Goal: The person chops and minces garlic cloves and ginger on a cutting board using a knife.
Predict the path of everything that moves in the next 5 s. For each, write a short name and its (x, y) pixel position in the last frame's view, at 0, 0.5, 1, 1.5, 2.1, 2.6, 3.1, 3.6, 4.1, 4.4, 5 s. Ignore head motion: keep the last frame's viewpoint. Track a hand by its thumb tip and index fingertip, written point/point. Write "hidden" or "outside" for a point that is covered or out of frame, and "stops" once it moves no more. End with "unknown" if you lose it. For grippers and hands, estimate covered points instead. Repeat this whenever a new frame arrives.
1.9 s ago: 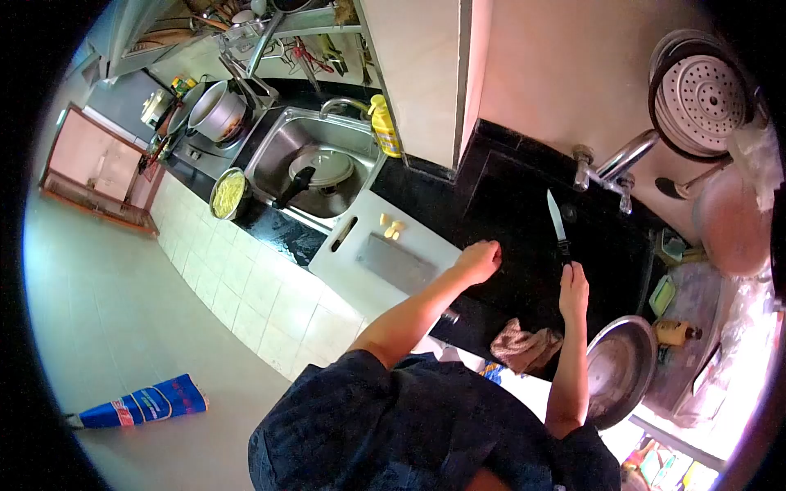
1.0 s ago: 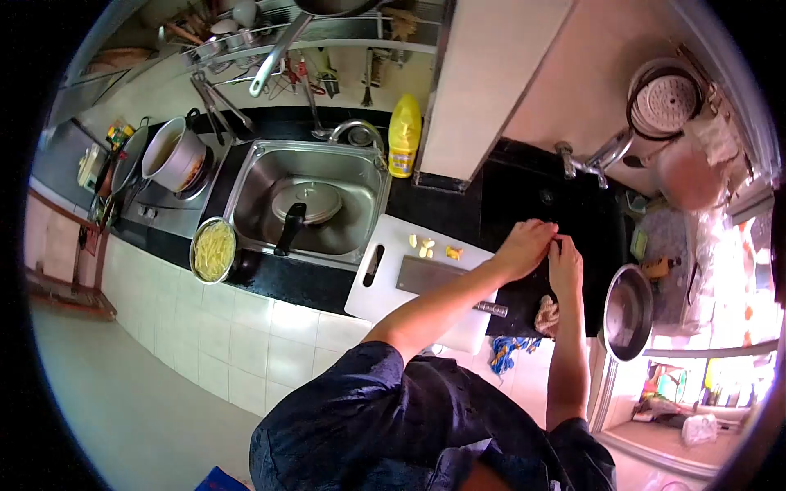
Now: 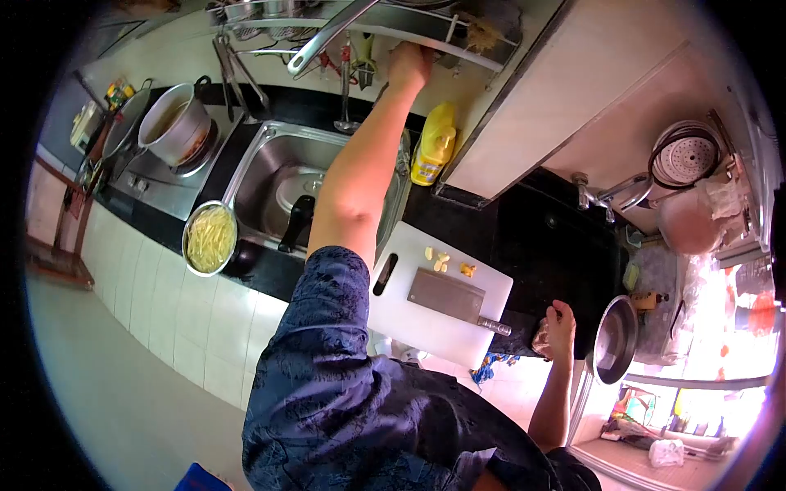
steel cleaver: (450, 297) (450, 297) (450, 297) (450, 297) (448, 298) (507, 291) (551, 273) (552, 281) (497, 304) (473, 327) (478, 322)
peeled garlic cloves: (438, 260) (438, 260) (438, 260) (438, 260) (438, 260) (438, 260) (441, 276) (443, 292) (427, 270) (428, 273) (443, 279)
left hand: (430, 44)/(423, 46) (427, 40)/(418, 40) (426, 44)/(411, 37) (419, 47)/(409, 34) (410, 59)/(403, 51) (425, 246)/(424, 241) (446, 291)/(454, 278) (437, 293)/(443, 282) (446, 302)/(448, 297) (429, 281)/(436, 268) (439, 298)/(448, 285)
right hand: (551, 308)/(555, 302) (534, 315)/(539, 309) (522, 326)/(526, 321) (518, 323)/(525, 316) (491, 332)/(493, 320) (529, 330)/(534, 328) (546, 314)/(545, 323) (548, 317)/(543, 325) (505, 342)/(500, 351) (492, 363)/(491, 373) (496, 357)/(495, 366)

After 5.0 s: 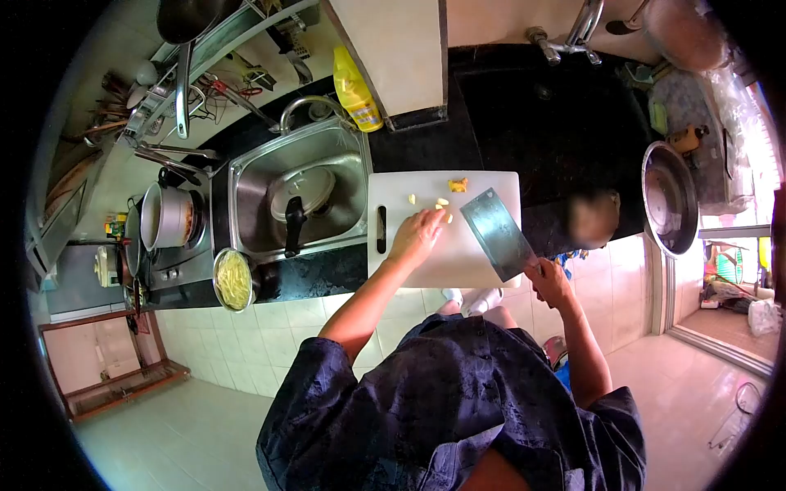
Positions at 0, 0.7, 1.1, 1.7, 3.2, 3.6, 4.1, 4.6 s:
steel cleaver: (499, 234) (506, 248) (480, 271) (492, 251) (473, 267) (499, 225) (488, 228) (492, 234)
peeled garlic cloves: (441, 206) (442, 211) (435, 204) (435, 204) (435, 204) (462, 225) stops
left hand: (439, 229)/(441, 212) (449, 227)/(446, 220) (488, 207)/(488, 199) (451, 206)/(449, 198) (484, 207)/(485, 201) (453, 238)/(447, 232) (433, 216)/(429, 207) (435, 216)/(432, 209)
right hand: (527, 267)/(532, 277) (528, 285)/(528, 294) (502, 293)/(505, 304) (517, 284)/(521, 299) (488, 291)/(494, 306) (528, 267)/(531, 272) (512, 270)/(518, 273) (518, 274)/(523, 274)

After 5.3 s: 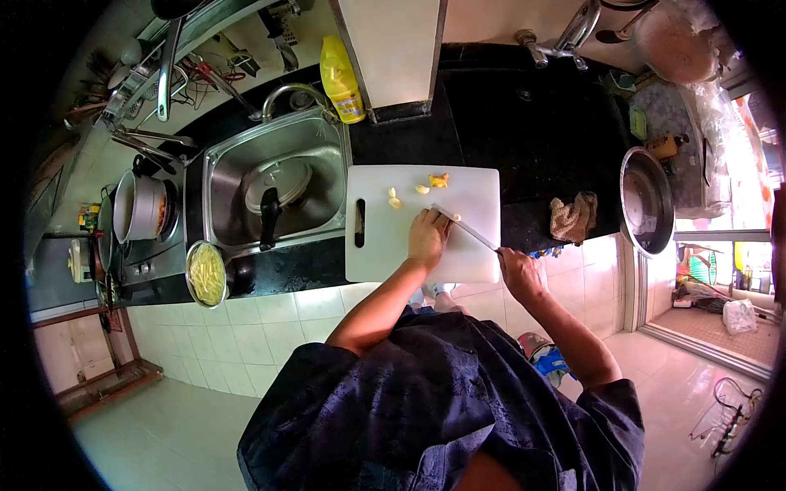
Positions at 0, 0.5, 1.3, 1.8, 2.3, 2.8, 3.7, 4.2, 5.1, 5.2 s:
steel cleaver: (467, 230) (470, 229) (456, 219) (453, 217) (450, 216) (464, 210) (448, 214) (465, 211) (460, 230) (463, 224)
left hand: (451, 222)/(451, 217) (450, 225)/(451, 219) (447, 223)/(448, 220) (446, 229)/(447, 225) (442, 230)/(444, 224) (448, 223)/(444, 219) (445, 223)/(441, 222) (423, 196)/(422, 187) (406, 218)/(406, 207) (406, 217)/(404, 208)
right hand: (500, 257)/(504, 255) (497, 252)/(503, 254) (488, 248)/(495, 252) (484, 242)/(491, 247) (482, 242)/(489, 245) (497, 233)/(508, 237) (484, 239)/(493, 241) (497, 238)/(505, 243) (488, 261)/(496, 264) (489, 256)/(497, 261)

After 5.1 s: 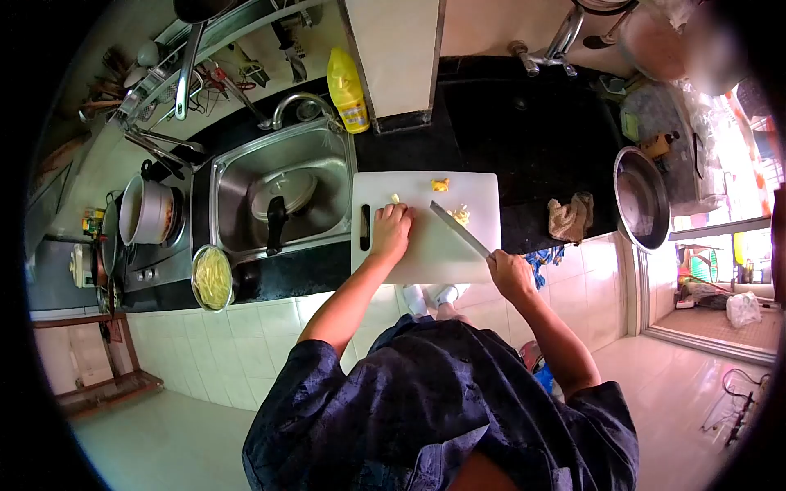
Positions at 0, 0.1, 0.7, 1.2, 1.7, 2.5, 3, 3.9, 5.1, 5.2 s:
steel cleaver: (462, 231) (464, 225) (447, 246) (441, 261) (439, 252) (454, 243) (425, 262) (437, 226) (424, 214) (425, 214)
left hand: (409, 221)/(409, 210) (409, 219)/(408, 211) (414, 202)/(411, 188) (443, 201)/(444, 191) (409, 195)/(407, 188) (407, 215)/(404, 212) (425, 196)/(422, 196) (435, 233)/(433, 230) (430, 237)/(429, 234) (430, 236)/(429, 233)
right hand: (490, 259)/(498, 262) (491, 254)/(499, 260) (470, 271)/(474, 284) (451, 281)/(456, 300) (454, 278)/(460, 298) (467, 269)/(470, 292) (435, 279)/(440, 300) (471, 256)/(476, 257) (451, 241)/(458, 246) (456, 240)/(464, 245)

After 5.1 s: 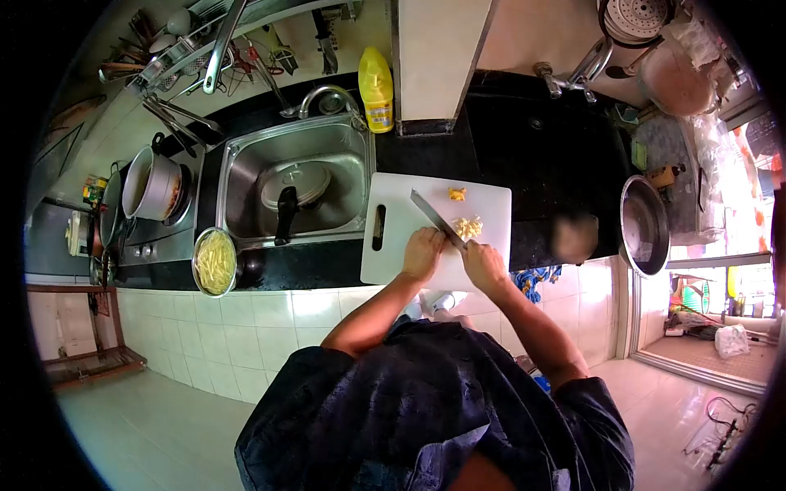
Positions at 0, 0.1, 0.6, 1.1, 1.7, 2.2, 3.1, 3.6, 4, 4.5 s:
steel cleaver: (440, 221) (442, 221) (453, 214) (443, 220) (439, 221) (441, 222) (441, 213) (438, 216) (436, 221) (456, 205)
left hand: (443, 244)/(442, 241) (442, 242)/(442, 240) (451, 242)/(449, 237) (448, 242)/(447, 239) (445, 242)/(443, 241) (444, 252)/(437, 241) (438, 236)/(436, 234) (439, 236)/(437, 234) (435, 237)/(434, 234) (473, 263)/(475, 254)
right hand: (464, 250)/(469, 255) (469, 249)/(476, 255) (478, 241)/(486, 246) (472, 245)/(479, 250) (468, 244)/(476, 250) (470, 247)/(479, 252) (468, 239)/(477, 246) (470, 243)/(476, 250) (462, 244)/(472, 249) (488, 222)/(498, 224)

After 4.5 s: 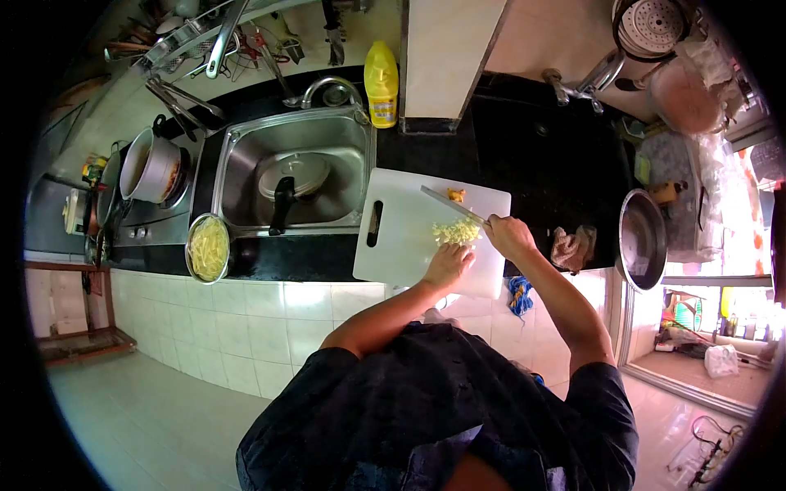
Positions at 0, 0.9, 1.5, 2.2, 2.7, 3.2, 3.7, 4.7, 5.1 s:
steel cleaver: (454, 206) (432, 220) (438, 217) (482, 199) (477, 216) (475, 211) (479, 210) (461, 205) (452, 208)
yellow piece of ginger: (456, 194) (456, 194) (456, 194) (456, 194) (440, 202) (424, 210) (409, 218) hidden hidden
left hand: (467, 266)/(470, 257) (437, 243)/(433, 239) (444, 241)/(437, 240) (455, 223)/(451, 215) (421, 220)/(418, 212) (440, 236)/(438, 230) (441, 240)/(440, 235) (430, 227)/(431, 219) (431, 228)/(432, 224)
right hand: (485, 225)/(495, 228) (464, 242)/(476, 246) (467, 236)/(478, 241) (498, 235)/(505, 241) (489, 248)/(494, 256) (488, 245)/(493, 252) (489, 243)/(494, 250) (479, 239)/(485, 244) (470, 242)/(477, 247)

